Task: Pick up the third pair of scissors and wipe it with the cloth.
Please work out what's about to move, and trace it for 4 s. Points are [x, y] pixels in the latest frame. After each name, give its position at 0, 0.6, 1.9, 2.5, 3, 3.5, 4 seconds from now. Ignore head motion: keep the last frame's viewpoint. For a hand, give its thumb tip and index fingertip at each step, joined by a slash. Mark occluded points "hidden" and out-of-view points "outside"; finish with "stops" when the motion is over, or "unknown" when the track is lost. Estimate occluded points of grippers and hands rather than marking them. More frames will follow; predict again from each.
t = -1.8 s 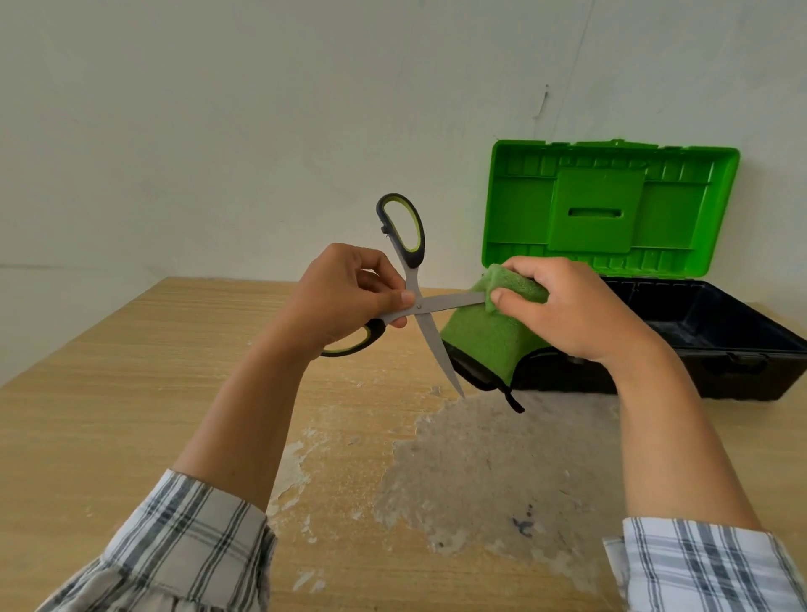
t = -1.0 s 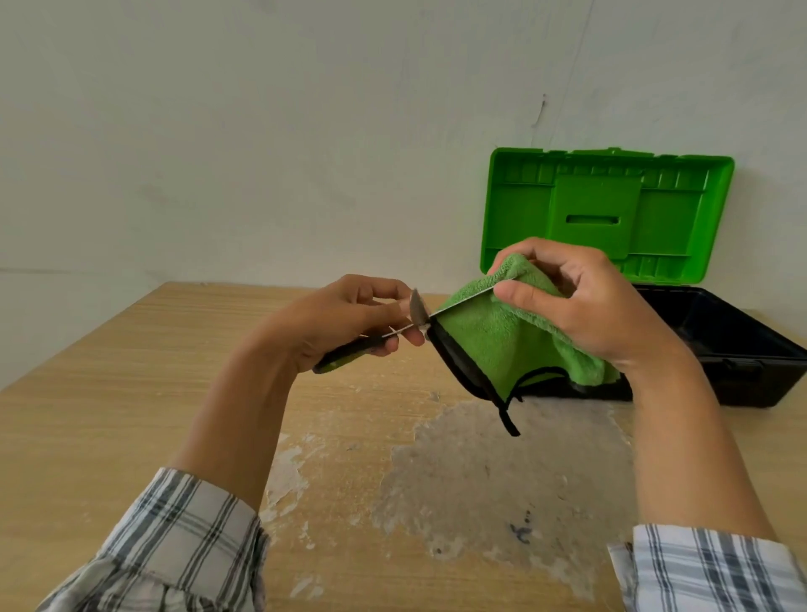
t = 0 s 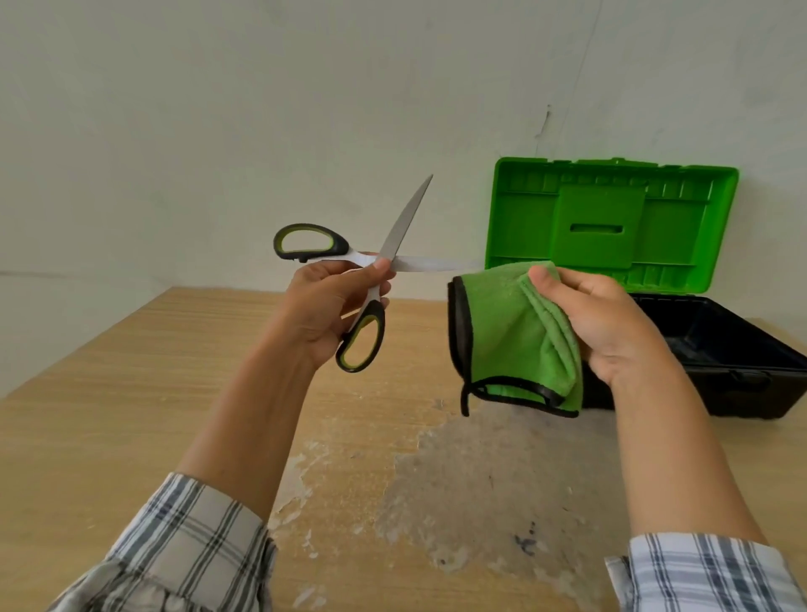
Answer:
black and yellow-green scissors: [378, 264] [406, 281] [411, 284] [420, 289] [399, 286] [425, 293] [431, 299]
green cloth with black trim: [514, 336] [463, 353] [464, 330] [466, 349] [511, 320] [456, 324] [467, 318]
left hand: [388, 264]/[391, 269] [414, 285]/[398, 292] [412, 286]/[408, 292] [424, 297]/[415, 292] [397, 291]/[391, 287] [423, 297]/[409, 298] [433, 302]/[417, 301]
right hand: [529, 267]/[518, 276] [449, 294]/[432, 283] [450, 267]/[451, 264] [439, 290]/[451, 306] [525, 264]/[517, 272] [442, 276]/[449, 271] [464, 261]/[467, 261]

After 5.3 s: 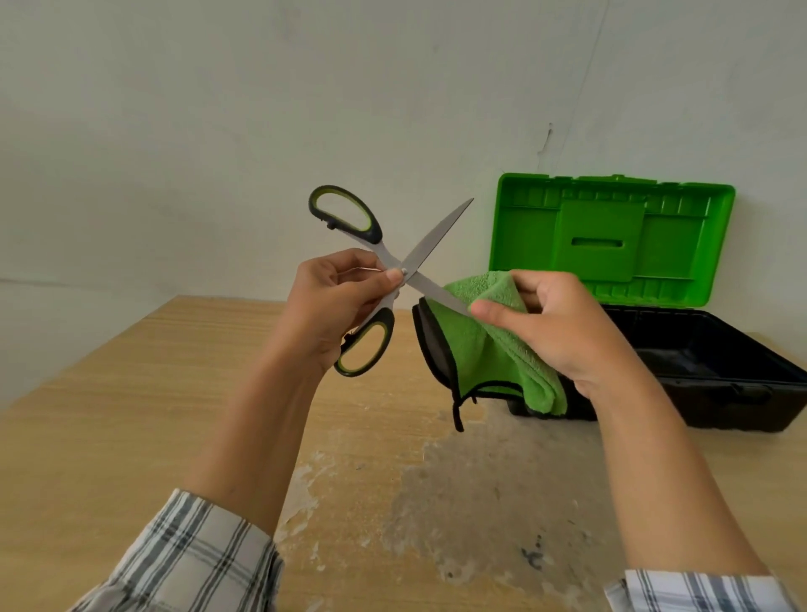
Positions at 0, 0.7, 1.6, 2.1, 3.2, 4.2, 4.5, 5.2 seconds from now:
black and yellow-green scissors: [402, 274] [443, 351] [446, 301] [451, 294] [451, 290] [426, 266] [437, 268] [480, 320]
green cloth with black trim: [489, 343] [520, 357] [510, 332] [451, 357] [471, 355] [474, 362] [489, 360] [546, 406]
left hand: [400, 272]/[389, 273] [419, 323]/[416, 323] [441, 291]/[425, 312] [444, 290]/[430, 304] [444, 282]/[433, 304] [411, 259]/[417, 279] [425, 269]/[429, 282] [458, 302]/[472, 310]
right hand: [467, 306]/[469, 294] [503, 329]/[502, 328] [510, 272]/[498, 288] [452, 321]/[437, 308] [457, 303]/[448, 297] [444, 310]/[447, 299] [453, 302]/[459, 291] [527, 393]/[532, 372]

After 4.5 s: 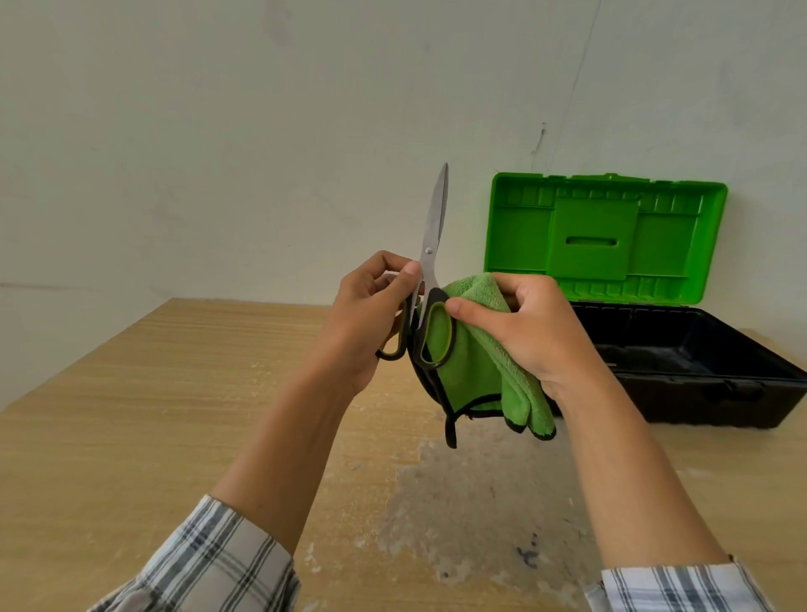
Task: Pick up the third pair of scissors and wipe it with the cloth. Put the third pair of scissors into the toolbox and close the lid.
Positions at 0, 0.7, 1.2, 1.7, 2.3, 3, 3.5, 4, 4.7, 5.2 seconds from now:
black and yellow-green scissors: [427, 268] [471, 319] [539, 344] [628, 319] [651, 344] [654, 362] [651, 355] stops
green cloth with black trim: [483, 360] [541, 405] [514, 475] [545, 495] stops
green toolbox lid: [603, 238] [603, 238] [603, 238] [603, 238] [603, 238] [603, 238] [603, 238] [603, 238] [600, 240] [649, 258]
left hand: [417, 269]/[422, 282] [451, 302]/[466, 309] [510, 336]/[524, 331] [592, 333]/[595, 318] [625, 356]/[623, 335] [642, 365]/[633, 348] [571, 299]/[568, 295] [507, 305]/[471, 282] [511, 323]/[496, 311] [493, 266]/[500, 323]
right hand: [446, 302]/[452, 291] [520, 392]/[526, 371] [505, 552]/[493, 480] [626, 434]/[613, 423] [662, 455]/[653, 445] [666, 450]/[656, 443] [678, 365]/[666, 363] [604, 234]/[606, 201] [612, 178]/[605, 170] [667, 239]/[659, 211]

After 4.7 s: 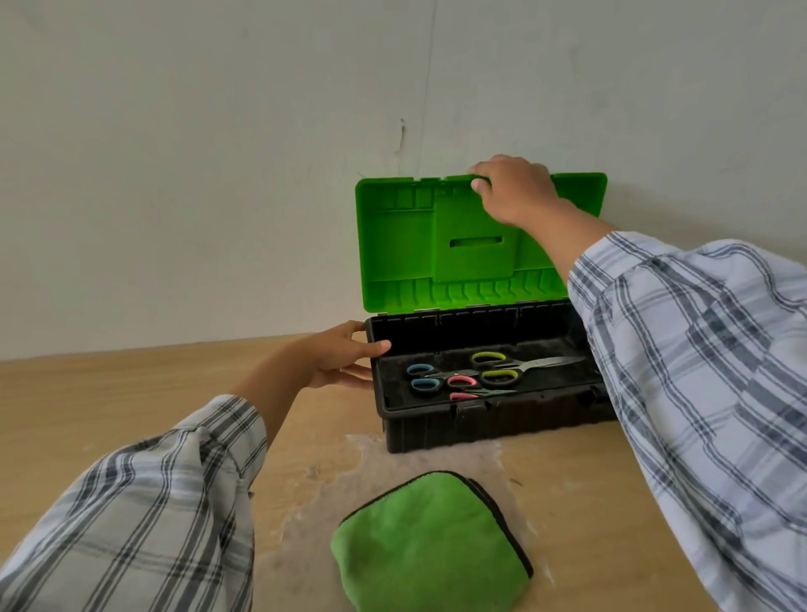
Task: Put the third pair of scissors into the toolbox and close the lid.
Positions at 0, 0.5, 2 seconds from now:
green toolbox lid: [477, 244] [511, 271] [522, 346]
left hand: [390, 349]/[380, 332] [351, 299]/[374, 355] [420, 358]/[381, 368]
right hand: [477, 179]/[473, 169] [522, 254]/[515, 221] [509, 366]/[508, 339]

